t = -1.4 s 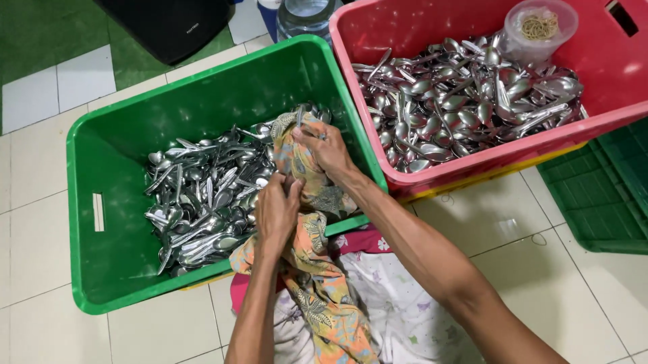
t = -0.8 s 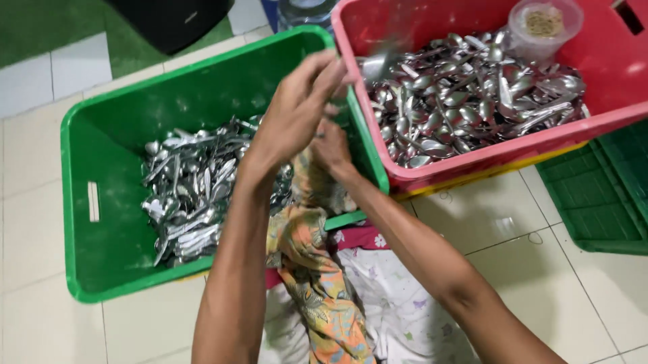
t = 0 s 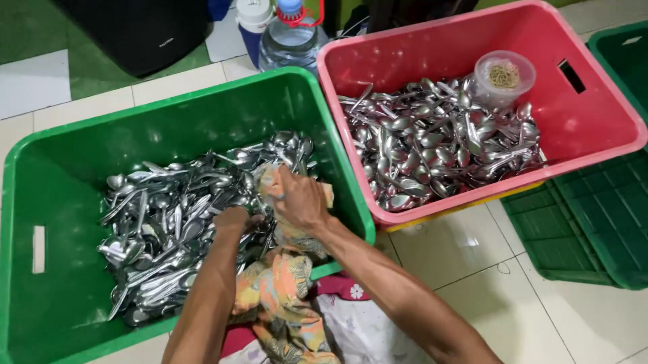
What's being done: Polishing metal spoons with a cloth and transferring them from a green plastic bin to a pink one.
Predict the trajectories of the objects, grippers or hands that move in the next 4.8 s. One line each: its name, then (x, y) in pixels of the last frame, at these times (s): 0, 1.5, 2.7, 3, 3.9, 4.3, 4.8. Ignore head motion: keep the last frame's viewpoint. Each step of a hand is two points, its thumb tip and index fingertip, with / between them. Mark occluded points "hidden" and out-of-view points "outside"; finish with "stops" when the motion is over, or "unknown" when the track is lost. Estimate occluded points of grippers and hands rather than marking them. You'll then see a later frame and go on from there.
orange patterned cloth: (286, 271) (293, 269) (294, 268) (298, 270) (298, 272) (298, 268) (297, 261)
metal spoon: hidden (265, 199) (276, 181) (280, 182) (257, 203) (257, 202) (240, 201)
left hand: (256, 220)/(243, 225) (252, 206)/(260, 202) (262, 213)/(266, 202) (277, 206)/(267, 201) (241, 205)/(251, 204) (233, 208)/(241, 203) (207, 222)/(215, 220)
right hand: (275, 197)/(281, 181) (279, 189)/(268, 181) (267, 165)/(274, 172) (273, 169)/(287, 185) (264, 185)/(255, 169) (272, 179)/(262, 165) (299, 170)/(300, 146)

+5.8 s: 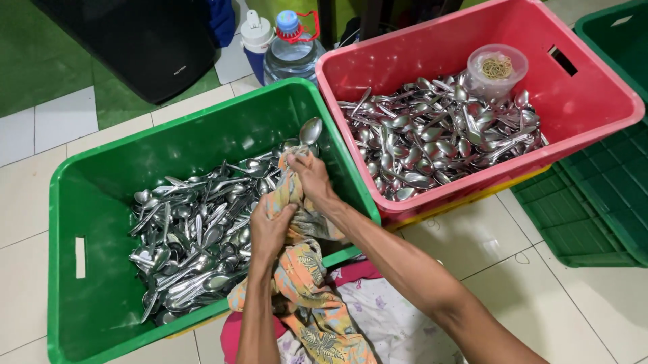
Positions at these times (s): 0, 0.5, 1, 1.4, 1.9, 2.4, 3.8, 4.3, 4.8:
metal spoon: (303, 147) (303, 149) (303, 147) (312, 142) (269, 162) (259, 197) (274, 183) (266, 188) (276, 186)
left hand: (300, 206)/(290, 201) (275, 197)/(269, 196) (274, 195)/(269, 189) (283, 204)/(284, 200) (267, 191)/(270, 197) (255, 200)/(261, 197) (265, 198)/(275, 205) (263, 200)/(271, 196) (267, 201)/(278, 203)
right hand: (289, 159)/(290, 159) (285, 160)/(291, 158) (289, 162)/(289, 167) (296, 160)/(297, 167) (271, 187)/(277, 188) (271, 208)/(277, 202) (283, 172)/(284, 160) (276, 178)/(269, 167) (287, 164)/(286, 157)

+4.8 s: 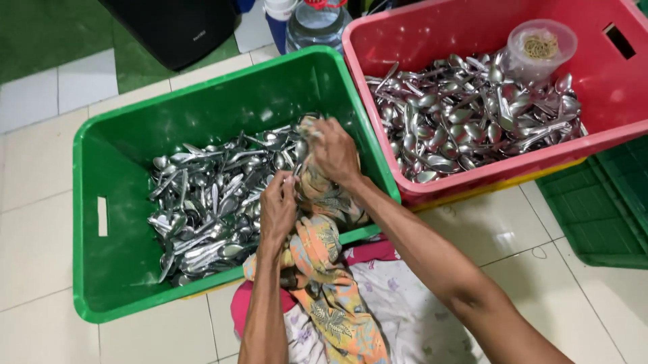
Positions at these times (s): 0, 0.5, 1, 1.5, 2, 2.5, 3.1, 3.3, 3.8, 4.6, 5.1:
orange patterned cloth: (319, 246) (319, 250) (321, 239) (317, 246) (319, 260) (310, 261) (306, 258) (312, 250) (314, 231) (314, 220) (315, 234)
metal spoon: (299, 162) (291, 167) (288, 166) (292, 149) (268, 198) (231, 189) hidden hidden hidden hidden hidden
left hand: (289, 177)/(300, 179) (289, 181)/(299, 177) (284, 173)/(293, 177) (287, 175)/(288, 191) (224, 167)/(240, 165) (187, 186)/(197, 181) (305, 116)/(300, 104) (266, 158)/(264, 157) (228, 187)/(228, 183) (249, 175)/(248, 164) (227, 162)/(224, 162)
right hand: (311, 139)/(310, 132) (294, 161)/(294, 149) (327, 129)/(330, 121) (284, 161)/(293, 164) (280, 215)/(284, 207) (285, 208)/(277, 194) (287, 197)/(291, 188) (299, 168)/(307, 164) (325, 129)/(341, 119) (317, 156)/(317, 144) (310, 159)/(320, 149)

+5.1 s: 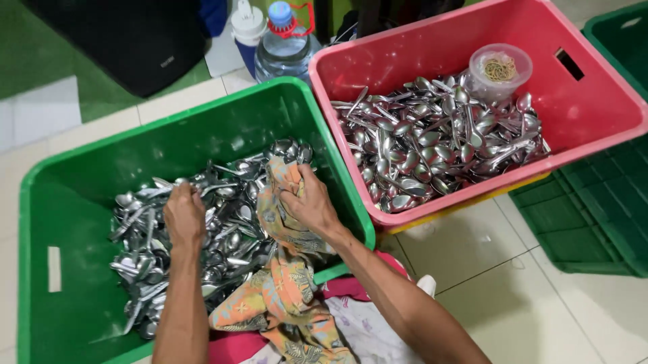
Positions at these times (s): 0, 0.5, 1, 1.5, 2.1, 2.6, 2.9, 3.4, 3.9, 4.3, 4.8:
orange patterned cloth: (289, 271) (298, 279) (300, 279) (298, 280) (295, 286) (299, 276) (298, 285) (298, 279) (296, 288) (300, 275) (299, 279)
metal spoon: (184, 186) (257, 198) (258, 192) (264, 206) (261, 209) (274, 191) (269, 202) (251, 191) (272, 208) (280, 190) (278, 201)
left hand: (197, 194)/(194, 194) (245, 218)/(242, 212) (252, 219)/(260, 214) (263, 224)/(273, 225) (266, 225)/(273, 222) (263, 221)/(272, 224) (264, 221)/(274, 225) (251, 216)/(261, 214) (271, 223)/(279, 226) (269, 218)/(279, 222) (272, 218)/(280, 223)
right hand: (279, 193)/(290, 182) (281, 195)/(285, 185) (284, 202)/(286, 183) (284, 194)/(278, 184) (281, 191)/(276, 182) (295, 166)/(298, 158) (283, 187)/(275, 178) (295, 174)/(295, 167) (283, 182)/(280, 181) (310, 165)/(306, 166) (297, 173)/(295, 168)

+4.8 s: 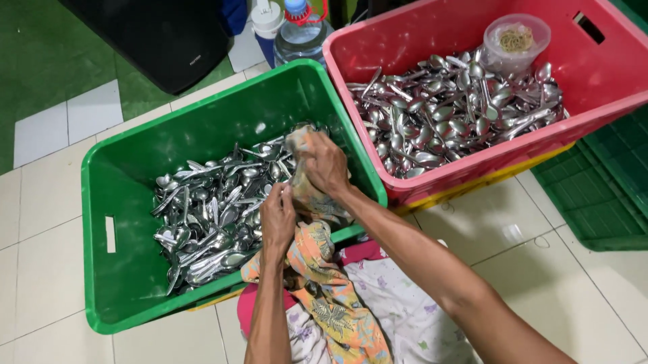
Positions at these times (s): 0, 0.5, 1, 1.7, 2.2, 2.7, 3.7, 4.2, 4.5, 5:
metal spoon: (294, 176) (292, 178) (305, 212) (262, 195) (258, 179) (294, 171) (273, 186) (289, 163) (317, 128) (267, 190)
left hand: (288, 190)/(295, 195) (300, 194)/(293, 180) (274, 193)/(270, 181) (254, 198)/(253, 189) (234, 206)/(230, 194) (295, 197)/(279, 182) (255, 205)/(268, 209) (266, 199)/(274, 195) (257, 197)/(273, 215) (253, 185)/(265, 197)
right hand: (310, 151)/(308, 146) (289, 180)/(297, 178) (292, 214)/(302, 207) (279, 187)/(266, 177) (315, 150)/(314, 144) (299, 162)/(304, 166) (319, 157)/(312, 142) (299, 170)/(292, 166) (303, 147)/(304, 150) (283, 214)/(291, 213)

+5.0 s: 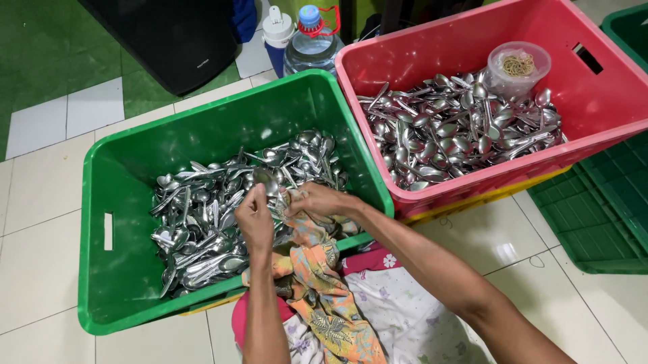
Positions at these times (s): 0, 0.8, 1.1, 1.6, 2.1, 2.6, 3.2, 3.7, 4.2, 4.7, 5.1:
orange patterned cloth: (316, 265) (314, 268) (311, 271) (314, 269) (317, 262) (316, 257) (318, 257) (309, 274) (310, 259) (305, 248) (306, 246)
metal spoon: (273, 192) (253, 194) (241, 199) (243, 177) (277, 173) (292, 181) (278, 179) (407, 84) hidden hidden hidden
left hand: (260, 186)/(270, 199) (235, 192)/(249, 203) (220, 196)/(238, 202) (255, 190)/(273, 183) (271, 207)/(284, 208) (279, 200)/(293, 210) (273, 205)/(281, 204) (312, 114)/(320, 106) (260, 213)/(258, 216) (271, 216)/(263, 218) (269, 220)/(260, 222)
right hand: (288, 217)/(296, 216) (270, 210)/(279, 210) (271, 225)/(286, 217) (280, 217)/(288, 217) (289, 190)/(289, 182) (308, 148)/(313, 144) (311, 163)/(318, 163) (309, 173)/(309, 177) (317, 153)/(323, 163) (302, 161)/(314, 165) (303, 163)/(314, 166)

